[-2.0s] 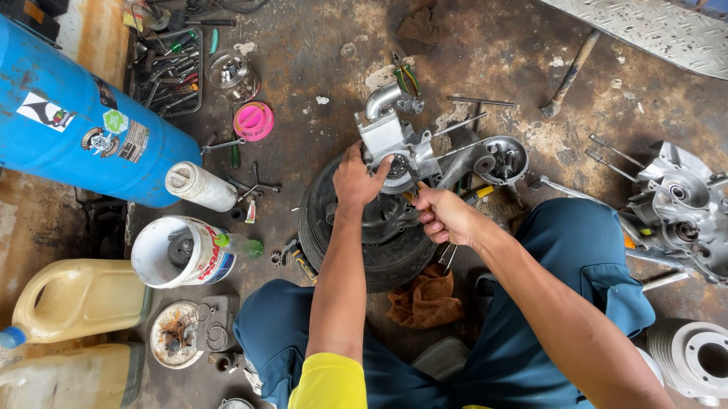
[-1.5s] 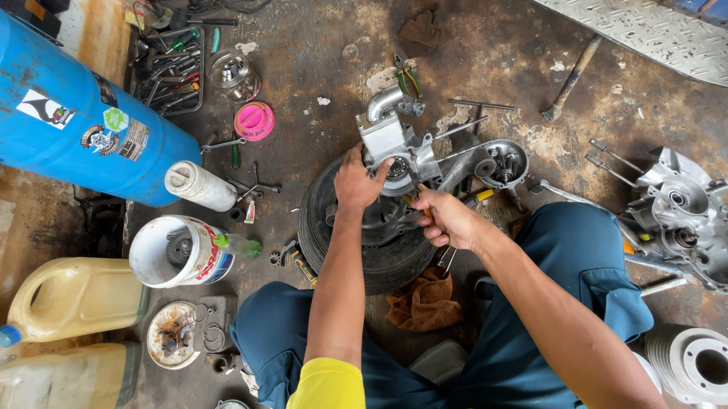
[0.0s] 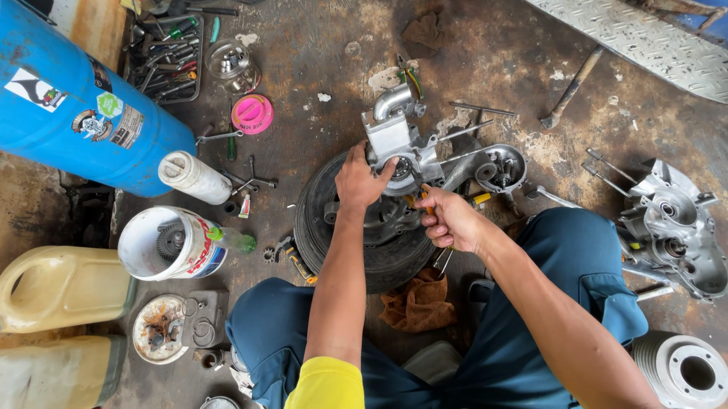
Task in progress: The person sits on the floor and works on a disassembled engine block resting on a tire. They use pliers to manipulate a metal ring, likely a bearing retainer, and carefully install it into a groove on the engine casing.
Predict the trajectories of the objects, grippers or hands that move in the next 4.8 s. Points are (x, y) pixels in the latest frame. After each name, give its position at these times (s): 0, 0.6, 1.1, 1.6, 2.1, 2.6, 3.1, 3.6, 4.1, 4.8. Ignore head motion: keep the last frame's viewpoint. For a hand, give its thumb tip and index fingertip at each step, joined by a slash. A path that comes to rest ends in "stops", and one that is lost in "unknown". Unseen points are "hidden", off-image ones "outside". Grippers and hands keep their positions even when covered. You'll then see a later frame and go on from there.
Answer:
orange-handled pliers: (424, 199) (424, 199) (429, 205) (430, 194) (420, 226) (407, 222) (410, 210) (421, 221) (419, 218) (421, 212)
right hand: (425, 201)/(421, 203) (423, 197)/(420, 204) (423, 183)/(417, 203) (418, 175)/(415, 191) (400, 207)/(400, 216) (420, 224)/(419, 212) (411, 216)/(417, 221) (410, 221)/(415, 227) (417, 214)/(417, 210) (421, 223)/(419, 203)

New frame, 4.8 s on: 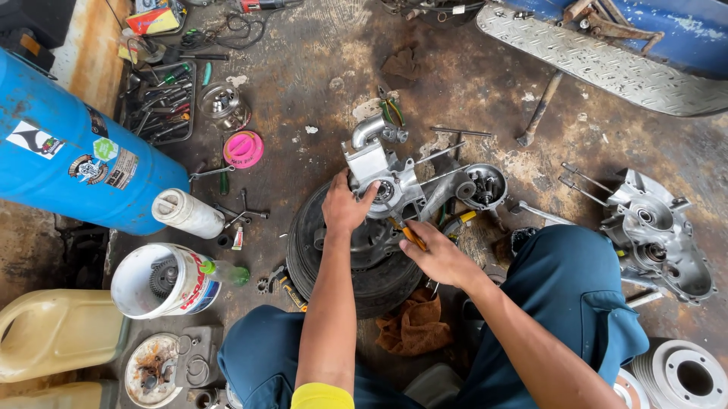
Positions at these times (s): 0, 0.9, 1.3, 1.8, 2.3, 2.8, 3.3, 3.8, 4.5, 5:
orange-handled pliers: (409, 233) (411, 221) (411, 217) (410, 214) (410, 215) (410, 213) (410, 211) (407, 213) (408, 213) (418, 218)
right hand: (409, 243)/(408, 224) (413, 232)/(413, 213) (413, 230)/(412, 211) (414, 227)/(414, 207) (412, 226)/(412, 205) (412, 227)/(413, 206) (410, 225)/(412, 206) (411, 228)/(413, 205) (408, 226)/(412, 200) (422, 232)/(424, 207)

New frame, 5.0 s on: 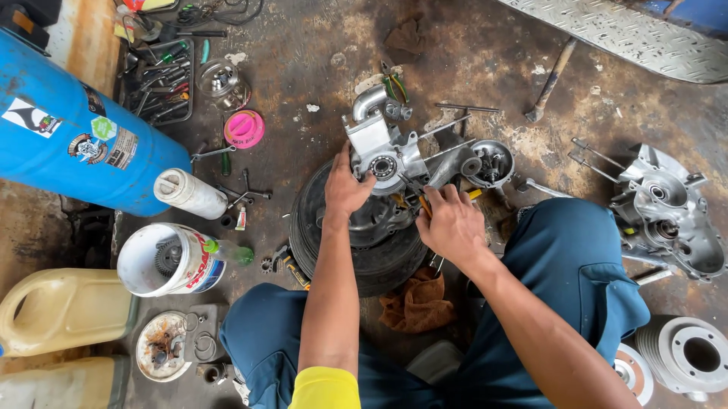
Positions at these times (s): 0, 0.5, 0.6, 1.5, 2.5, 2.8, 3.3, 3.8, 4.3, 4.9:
orange-handled pliers: (422, 200) (418, 201) (418, 201) (415, 200) (418, 197) (406, 182) (421, 196) (418, 193) (421, 192) (405, 179)
right hand: (426, 214)/(429, 188) (421, 213)/(426, 188) (420, 212)/(426, 187) (413, 206)/(418, 194) (406, 182)/(413, 188) (400, 186)/(413, 180) (407, 183)/(414, 190) (412, 176)/(414, 188) (410, 174)/(414, 188) (395, 186)/(406, 196)

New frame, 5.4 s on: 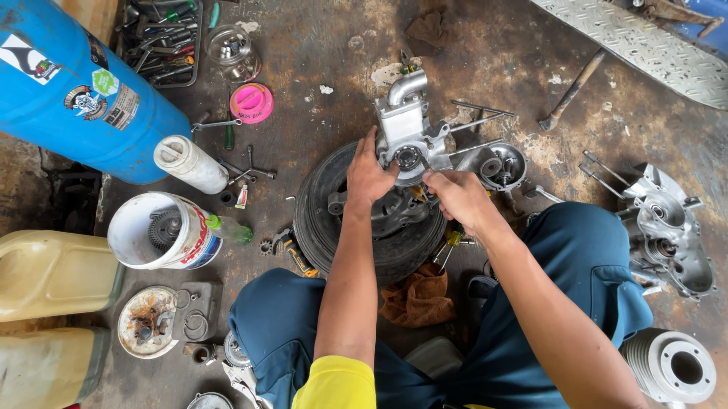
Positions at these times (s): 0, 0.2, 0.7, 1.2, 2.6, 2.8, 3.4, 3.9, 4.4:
orange-handled pliers: (429, 172) (425, 169) (429, 177) (450, 203) (448, 195) (436, 204) (413, 193) (407, 190) (410, 185)
right hand: (428, 179)/(429, 195) (426, 177)/(425, 192) (412, 192)/(423, 185) (441, 211)/(453, 184) (447, 210)/(449, 183) (426, 215)/(447, 189) (406, 199)/(416, 193) (397, 193)/(411, 190) (402, 188)/(412, 190)

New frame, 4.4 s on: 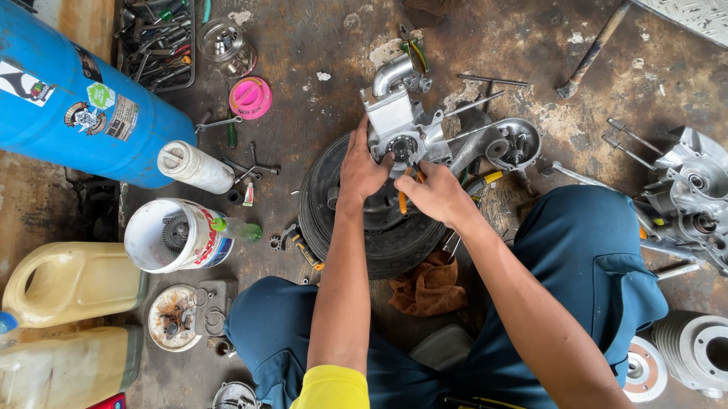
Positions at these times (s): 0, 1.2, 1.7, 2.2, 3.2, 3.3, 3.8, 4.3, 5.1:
orange-handled pliers: (408, 176) (414, 186) (441, 183) (446, 193) (418, 184) (418, 186) (419, 186) (417, 190) (448, 187)
left hand: (389, 155)/(366, 115) (387, 156)/(363, 118) (384, 158)/(363, 119) (380, 162)/(362, 119) (380, 167)/(363, 123) (381, 167)/(364, 123) (381, 164)/(363, 122) (394, 156)/(362, 125) (402, 172)/(399, 145)
right hand: (398, 182)/(411, 181) (403, 170)/(408, 177) (441, 189)/(445, 189) (426, 178)/(432, 169) (415, 175)/(419, 152) (414, 176)/(419, 154) (418, 177)/(424, 159) (413, 183)/(417, 163) (439, 174)/(435, 168)

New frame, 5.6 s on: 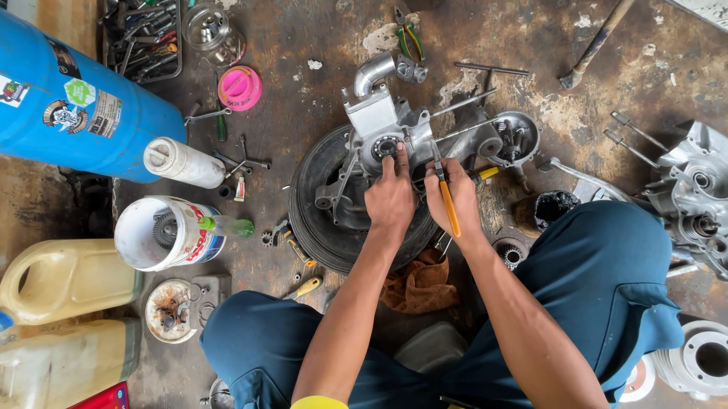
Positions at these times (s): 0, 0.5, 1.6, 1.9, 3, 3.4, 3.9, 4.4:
orange-handled pliers: (444, 189) (452, 184) (416, 185) (416, 184) (417, 188) (420, 188) (422, 187) (418, 192)
left hand: (400, 180)/(398, 143) (404, 169)/(400, 144) (389, 174)/(385, 151) (391, 172)/(383, 150) (396, 174)/(386, 150) (401, 174)/(390, 150) (401, 173)/(392, 151) (422, 186)/(409, 182)
right hand: (434, 173)/(429, 167) (437, 169)/(428, 169) (410, 177)/(416, 159) (410, 180)/(416, 160) (414, 183)/(414, 164) (413, 184)/(413, 163) (415, 187)/(413, 165) (418, 187)/(409, 174)

